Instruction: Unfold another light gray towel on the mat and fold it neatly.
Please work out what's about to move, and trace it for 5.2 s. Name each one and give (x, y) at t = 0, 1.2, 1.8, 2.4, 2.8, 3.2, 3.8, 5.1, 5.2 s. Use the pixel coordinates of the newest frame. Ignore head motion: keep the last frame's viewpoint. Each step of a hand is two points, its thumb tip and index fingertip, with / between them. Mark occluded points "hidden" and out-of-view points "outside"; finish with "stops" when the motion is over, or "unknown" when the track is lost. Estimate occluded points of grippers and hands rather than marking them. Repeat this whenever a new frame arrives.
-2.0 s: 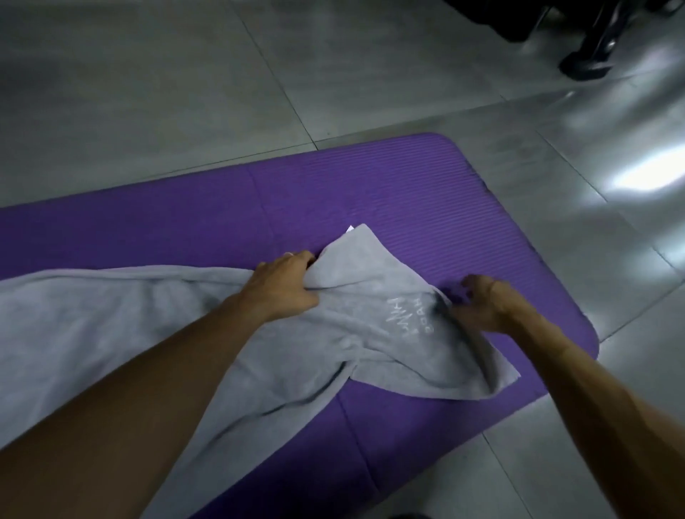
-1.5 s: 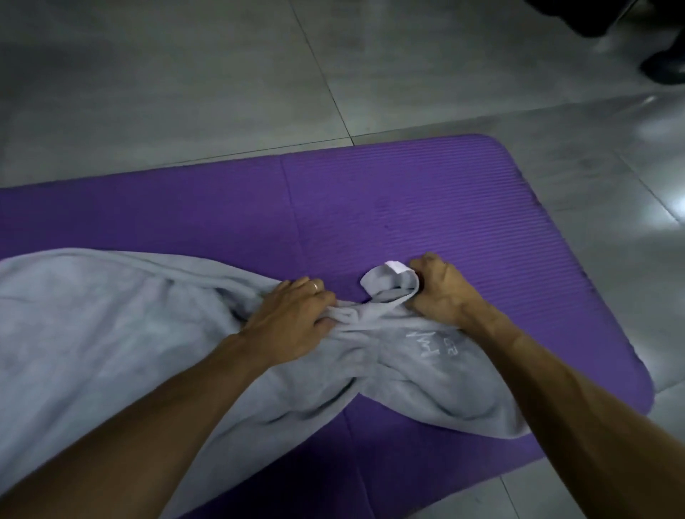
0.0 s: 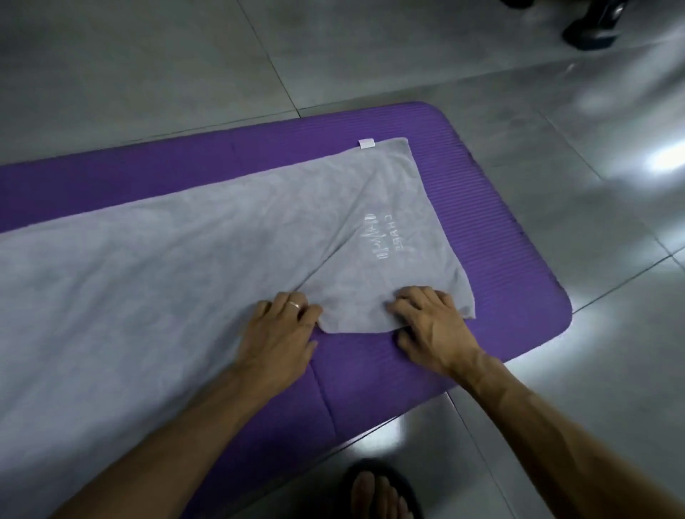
light gray towel: (139, 310) (183, 309) (144, 317) (118, 346) (91, 383) (24, 409) outside outside outside
left hand: (307, 354)/(311, 322) (378, 390)/(367, 388) (193, 470)/(208, 463) outside outside outside outside outside outside
right hand: (401, 337)/(391, 314) (493, 302)/(517, 295) (331, 414)/(339, 405) (98, 504)/(109, 495) outside outside outside outside outside

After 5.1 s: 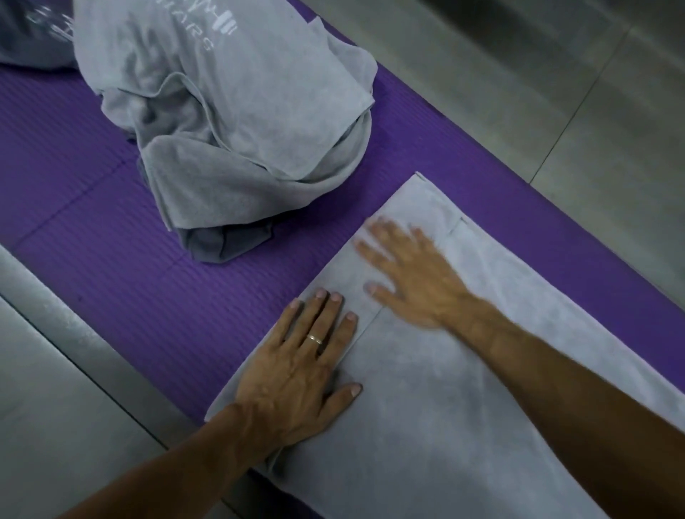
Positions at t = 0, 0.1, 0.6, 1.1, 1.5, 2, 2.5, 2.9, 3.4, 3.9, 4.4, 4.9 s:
light gray towel: (524, 433) (515, 438) (589, 481) (589, 481) (589, 481) outside (587, 485) (524, 431) (465, 413) (447, 395) (441, 376) (432, 383)
left hand: (359, 380)/(345, 313) (359, 380)/(347, 312) (469, 361)/(450, 338) outside outside outside outside outside outside (358, 402)/(356, 430) (262, 331)/(250, 328) (352, 365)/(331, 305)
right hand: (369, 278)/(361, 234) (398, 231)/(398, 192) (528, 295)/(536, 263) outside outside outside outside outside outside (507, 237)/(508, 225) (399, 202)/(393, 190) (398, 221)/(404, 183)

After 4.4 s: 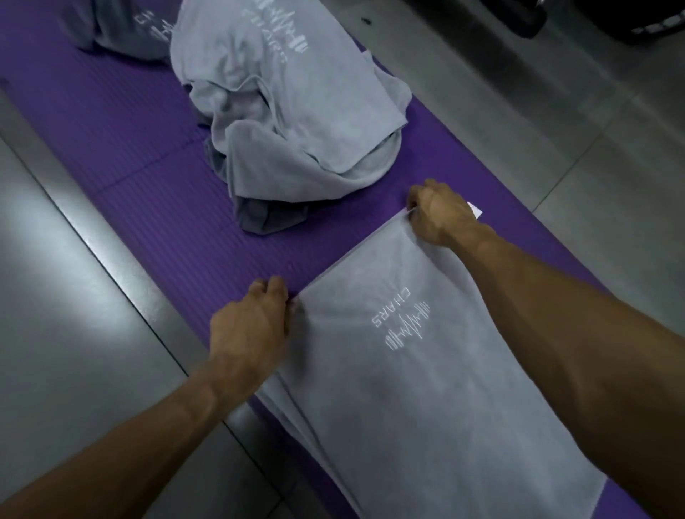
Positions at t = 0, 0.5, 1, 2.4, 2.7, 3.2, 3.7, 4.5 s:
light gray towel: (433, 380) (424, 385) (421, 376) (402, 346) (412, 356) (428, 374) (403, 356) (393, 341)
left hand: (290, 295)/(278, 292) (361, 338)/(348, 287) (411, 356)/(405, 306) outside/(556, 498) outside outside (456, 444)/(454, 456) (322, 322)/(304, 314)
right hand: (417, 209)/(413, 199) (414, 225)/(422, 195) (457, 306)/(461, 271) (619, 437)/(630, 403) (620, 502)/(632, 446) (652, 477)/(630, 458) (604, 364)/(606, 349) (440, 236)/(446, 219)

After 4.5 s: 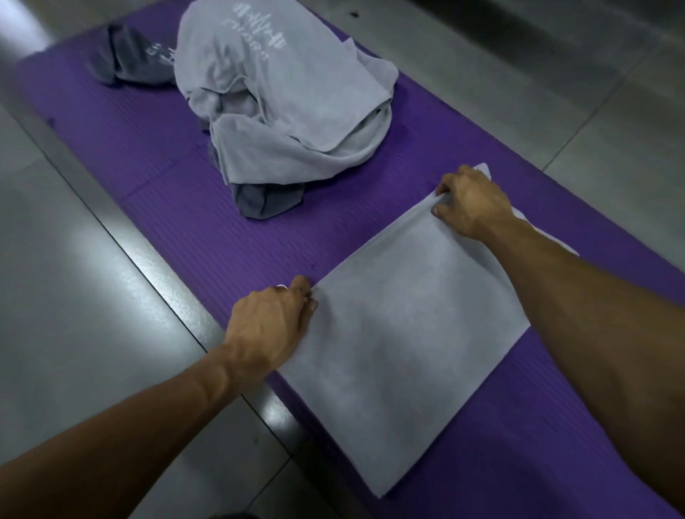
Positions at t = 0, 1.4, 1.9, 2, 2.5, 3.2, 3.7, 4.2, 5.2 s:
light gray towel: (412, 321) (403, 304) (499, 359) (500, 369) (517, 360) (505, 357) (503, 351) (508, 352) (497, 359)
left hand: (317, 290)/(302, 286) (453, 378)/(455, 335) (437, 455)/(449, 407) (413, 458)/(430, 418) (445, 375)/(447, 371) (440, 298)/(432, 288) (465, 359)/(461, 315) (465, 362)/(466, 312) (447, 285)/(434, 282)
right hand: (436, 203)/(442, 186) (540, 256)/(560, 240) (664, 432)/outside (675, 458)/outside (600, 444)/(589, 426) (613, 331)/(610, 323) (543, 328)/(548, 304) (614, 360)/(628, 320) (448, 326)/(458, 328)

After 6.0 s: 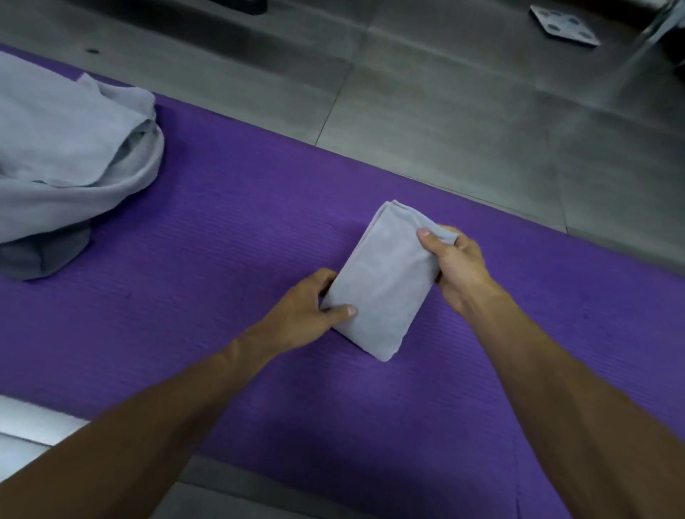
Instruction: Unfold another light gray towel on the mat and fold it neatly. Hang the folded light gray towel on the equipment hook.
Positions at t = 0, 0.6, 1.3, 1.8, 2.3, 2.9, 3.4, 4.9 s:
light gray towel: (387, 278) (386, 283) (387, 283) (386, 268) (458, 212) hidden hidden hidden
left hand: (355, 307)/(349, 283) (370, 332)/(380, 306) (363, 352)/(380, 308) (372, 292)/(370, 267) (376, 244)/(353, 214) unknown
right hand: (418, 230)/(421, 228) (391, 244)/(393, 225) (417, 273)/(401, 245) (397, 276)/(393, 254) (471, 231)/(486, 200) unknown

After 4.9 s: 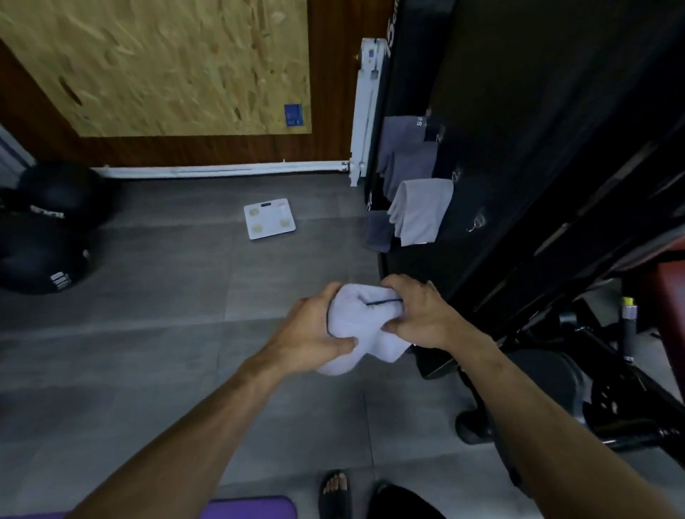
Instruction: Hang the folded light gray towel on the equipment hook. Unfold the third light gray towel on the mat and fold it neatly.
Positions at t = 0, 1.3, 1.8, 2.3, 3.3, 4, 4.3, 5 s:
light gray towel: (366, 323) (448, 252) (447, 249) (442, 243) (437, 265) (437, 265) (437, 265) hidden
left hand: (354, 338)/(354, 291) (464, 226)/(468, 229) (456, 240)/(470, 224) (456, 237)/(471, 232) (397, 239)/(390, 232) (337, 518)/(316, 489) outside unknown
right hand: (384, 320)/(382, 301) (479, 247)/(475, 247) (467, 249)/(470, 259) (446, 249)/(459, 241) (425, 214)/(424, 203) (346, 434)/(332, 398) outside unknown

